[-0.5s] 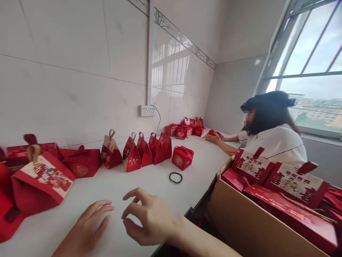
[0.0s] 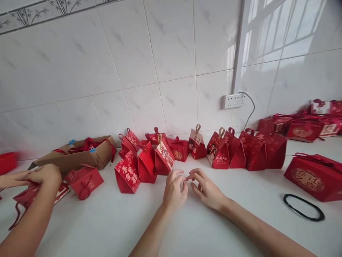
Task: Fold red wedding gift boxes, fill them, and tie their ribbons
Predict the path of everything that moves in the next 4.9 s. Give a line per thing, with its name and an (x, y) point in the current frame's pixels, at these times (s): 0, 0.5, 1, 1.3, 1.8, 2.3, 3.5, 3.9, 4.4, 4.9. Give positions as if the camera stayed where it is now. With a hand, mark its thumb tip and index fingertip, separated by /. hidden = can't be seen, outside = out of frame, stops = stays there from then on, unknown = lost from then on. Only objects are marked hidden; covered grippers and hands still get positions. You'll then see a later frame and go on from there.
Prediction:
red gift box with cream illustrated flap and gold loop: (164, 157) (164, 158) (164, 158) (164, 159) (172, 159) (188, 169) (193, 174) (193, 175) (192, 173) (192, 170)
left hand: (182, 182)/(187, 182) (171, 178)/(166, 162) (174, 181)/(167, 163) (175, 181)/(167, 165) (177, 177)/(174, 164) (173, 174)/(172, 165) (177, 172)/(186, 173) (179, 172)/(185, 170) (178, 170)/(185, 168) (174, 169)/(182, 165)
right hand: (191, 184)/(186, 183) (190, 195)/(186, 195) (189, 195)/(186, 197) (189, 196)/(186, 198) (189, 187)/(185, 182) (196, 173)/(195, 173) (199, 173)/(194, 168) (200, 170)/(193, 164) (196, 169)/(188, 167) (205, 163)/(192, 162)

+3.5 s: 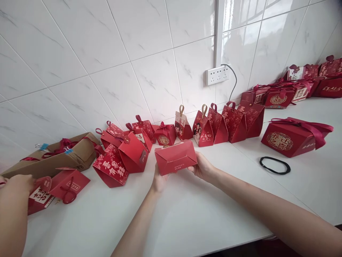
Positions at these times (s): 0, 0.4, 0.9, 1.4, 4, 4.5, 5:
left hand: (161, 158)/(172, 156) (163, 158)/(170, 154) (162, 155)/(170, 152) (156, 156)/(167, 150) unknown
right hand: (184, 154)/(179, 150) (184, 152)/(178, 147) (179, 151)/(172, 150) (187, 144)/(175, 145) unknown

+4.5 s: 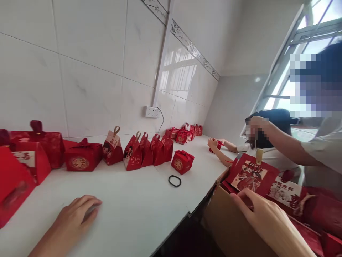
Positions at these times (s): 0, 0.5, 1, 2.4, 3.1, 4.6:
plain red gift box with clear window and red loop: (12, 186) (12, 186) outside (93, 218) (98, 218) (99, 220)
left hand: (97, 205)/(101, 206) (72, 207)/(81, 205) (2, 196)/outside (64, 196)/(73, 187) (92, 201)/(91, 194) (97, 201)/(85, 204)
right hand: (231, 195)/(236, 205) (79, 200)/(80, 210) (86, 199)/(89, 209) (99, 209)/(96, 203) (110, 192)/(99, 193) (108, 192)/(107, 192)

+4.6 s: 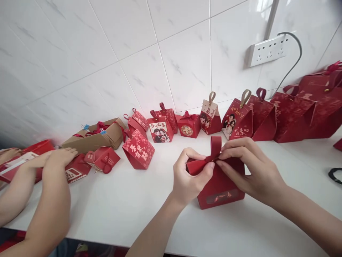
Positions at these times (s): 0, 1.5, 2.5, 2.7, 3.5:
right hand: (221, 159)/(223, 160) (226, 151)/(230, 146) (221, 156)/(222, 154) stops

